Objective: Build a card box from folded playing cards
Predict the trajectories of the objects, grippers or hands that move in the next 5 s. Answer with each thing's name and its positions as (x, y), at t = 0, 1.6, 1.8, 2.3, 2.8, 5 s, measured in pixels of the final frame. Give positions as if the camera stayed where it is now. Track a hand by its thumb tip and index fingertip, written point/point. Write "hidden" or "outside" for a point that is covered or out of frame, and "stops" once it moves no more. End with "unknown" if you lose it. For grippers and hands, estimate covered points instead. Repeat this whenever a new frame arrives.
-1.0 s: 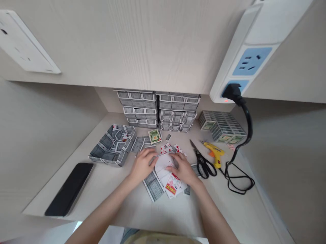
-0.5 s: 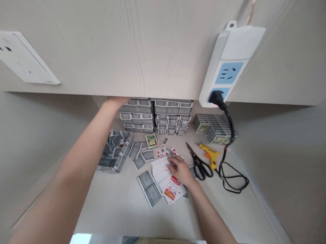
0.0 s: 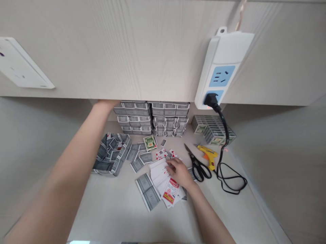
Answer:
gray folded-card box with top opening: hidden (147, 172) (149, 176) (149, 179) (148, 178) hidden
green playing card pack: (150, 143) (154, 142) (163, 138) (154, 163) (152, 175) hidden
left hand: (126, 88)/(124, 85) (138, 194)/(152, 187) (144, 196)/(154, 190) (158, 198)/(158, 184) (150, 194)/(144, 186) unknown
right hand: (168, 168)/(166, 164) (160, 149)/(158, 142) (170, 147)/(168, 140) (162, 159)/(167, 166) (154, 164)/(163, 172) (146, 94)/(142, 95)

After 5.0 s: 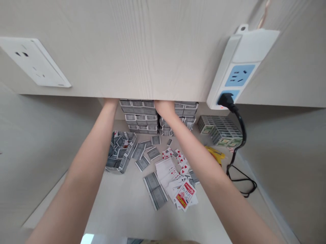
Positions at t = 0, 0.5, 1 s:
pile of face-up playing cards: (176, 184) (175, 183) (171, 179)
right hand: (155, 93)/(151, 94) (176, 186)/(171, 161) (175, 199)/(175, 172)

